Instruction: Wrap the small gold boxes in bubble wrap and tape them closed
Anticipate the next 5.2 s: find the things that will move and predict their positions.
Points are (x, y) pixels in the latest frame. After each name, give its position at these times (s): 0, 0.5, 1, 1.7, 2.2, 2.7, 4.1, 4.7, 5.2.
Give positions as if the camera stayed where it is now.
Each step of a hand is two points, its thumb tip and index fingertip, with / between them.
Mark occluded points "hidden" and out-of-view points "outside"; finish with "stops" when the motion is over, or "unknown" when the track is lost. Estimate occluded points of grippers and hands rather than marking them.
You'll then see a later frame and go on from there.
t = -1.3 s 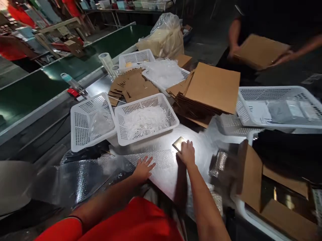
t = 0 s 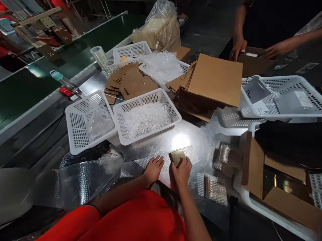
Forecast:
small gold box: (177, 157) (176, 158) (177, 158) (179, 157) (179, 158) (178, 160) (175, 157) (188, 160) (175, 157)
bubble wrap strip: (158, 161) (161, 162) (159, 161) (157, 161) (156, 162) (155, 162) (151, 163) (160, 157) (152, 158)
left hand: (159, 170)/(165, 162) (159, 170)/(164, 161) (164, 169)/(171, 160) (175, 168)/(175, 151) (174, 167)/(176, 151) (174, 168)/(176, 153) (168, 166)/(176, 161) (176, 170)/(187, 161) (162, 164)/(167, 160)
right hand: (174, 161)/(179, 157) (173, 161)/(178, 158) (194, 157)/(197, 155) (191, 155)/(191, 160) (194, 155)/(193, 160) (194, 155)/(194, 160) (180, 163)/(176, 163) (189, 161)/(194, 159) (177, 158)/(179, 155)

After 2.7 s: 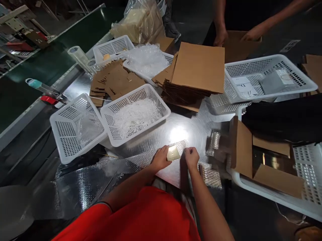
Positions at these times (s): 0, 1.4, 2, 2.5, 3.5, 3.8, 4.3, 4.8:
small gold box: (173, 153) (169, 151) (182, 151) (170, 150) (183, 153) (184, 154) (182, 153) (177, 149)
bubble wrap strip: (150, 158) (146, 160) (155, 153) (147, 155) (155, 153) (156, 152) (155, 152) (150, 152)
left hand: (170, 161)/(170, 146) (163, 160)/(171, 154) (172, 163)/(181, 153) (158, 160)/(162, 154) (171, 156)/(174, 150) (178, 157)/(178, 149) (177, 157)/(178, 153) (174, 150)/(175, 151)
right hand: (187, 146)/(188, 150) (174, 155)/(171, 156) (183, 152)/(188, 149) (171, 152)/(173, 148) (185, 149)/(189, 146) (188, 150)/(188, 150) (182, 149)/(187, 150) (177, 150)/(177, 148)

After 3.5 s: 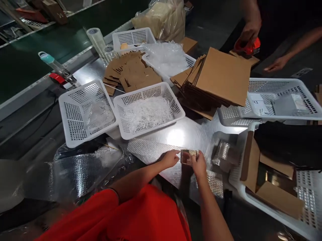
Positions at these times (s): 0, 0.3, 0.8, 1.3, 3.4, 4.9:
small gold box: (188, 157) (190, 159) (188, 157) (184, 152) (181, 156) (179, 158)
bubble wrap strip: (160, 152) (161, 151) (160, 151) (156, 150) (160, 153) (169, 156)
left hand: (176, 158)/(180, 153) (183, 160)/(184, 152) (182, 161)/(184, 157) (181, 153)/(182, 154) (174, 156)/(175, 156) (159, 163)/(164, 160)
right hand: (193, 154)/(195, 152) (197, 156)/(195, 156) (189, 154)/(194, 156) (184, 154)/(183, 152) (181, 156)/(188, 158) (176, 158)/(179, 158)

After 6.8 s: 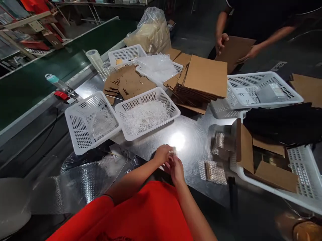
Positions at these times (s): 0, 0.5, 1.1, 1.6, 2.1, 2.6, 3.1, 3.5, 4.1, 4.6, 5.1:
small gold box: (171, 153) (174, 160) (173, 158) (172, 155) (172, 155) (171, 153) (171, 153) (177, 148) stops
bubble wrap strip: (171, 153) (174, 160) (173, 158) (172, 155) (172, 155) (171, 153) (171, 153) (177, 148) stops
yellow tape dispenser: (307, 231) (307, 231) outside (252, 208) (185, 174) (173, 163) (173, 161) (171, 168) (171, 164) (173, 159) (175, 169)
left hand: (169, 154)/(172, 152) (171, 161)/(174, 158) (163, 157)/(172, 156) (168, 154)/(171, 153) (171, 157)/(172, 158) (167, 156)/(173, 149) (170, 155)/(175, 151) (174, 151)/(176, 142) (170, 151)/(175, 144) (169, 152)/(178, 142) (172, 153)/(175, 144)
right hand: (172, 154)/(172, 156) (177, 153)/(174, 162) outside unknown

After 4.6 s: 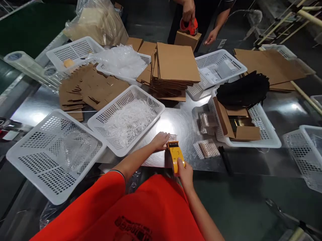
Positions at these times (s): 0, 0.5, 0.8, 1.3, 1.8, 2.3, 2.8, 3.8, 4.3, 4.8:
small gold box: (171, 139) (173, 140) (166, 132) (168, 127) (169, 133) (171, 134) (194, 142) (195, 125) (194, 116) (194, 116)
bubble wrap strip: (171, 139) (173, 140) (166, 132) (168, 127) (169, 133) (171, 134) (194, 142) (195, 125) (194, 116) (194, 116)
bubble-wrapped gold box: (207, 149) (207, 149) (207, 149) (207, 149) (207, 149) (207, 149) (207, 149) (207, 149) (211, 154) (203, 158)
yellow tape dispenser: (176, 157) (181, 166) (176, 140) (173, 134) (174, 152) (175, 153) (211, 159) (290, 195) (277, 189) (274, 205)
left hand: (167, 148)/(171, 135) (169, 149)/(169, 138) (164, 128)/(163, 125) (166, 138)/(166, 125) (163, 140)/(165, 127) (172, 135)/(170, 132) (201, 145)/(196, 138) (204, 126)/(198, 128) (212, 152)/(215, 153) unknown
right hand: (178, 156)/(177, 165) (185, 170)/(180, 174) (180, 141)/(178, 149) (176, 132)/(174, 140) (178, 152)/(175, 160) (180, 152)/(177, 160) (224, 166)/(222, 173) (277, 189)/(269, 191) (269, 189)/(261, 191) (268, 203)/(261, 206)

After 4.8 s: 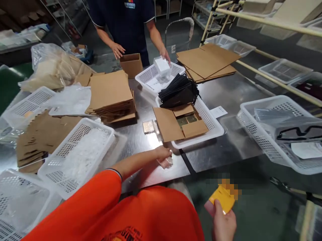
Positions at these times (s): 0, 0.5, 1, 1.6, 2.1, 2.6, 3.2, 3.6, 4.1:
bubble-wrapped gold box: (164, 165) (158, 171) (158, 172) (151, 181) (138, 168) (136, 162) (132, 163) (132, 164) (137, 158)
yellow tape dispenser: (223, 197) (219, 201) (214, 206) (214, 200) (209, 194) (172, 185) (132, 175) (131, 177) (134, 177)
right hand: (214, 197)/(216, 201) (211, 202)/(212, 203) (206, 207)/(208, 208) (204, 201)/(207, 201) (200, 196)/(204, 196) unknown

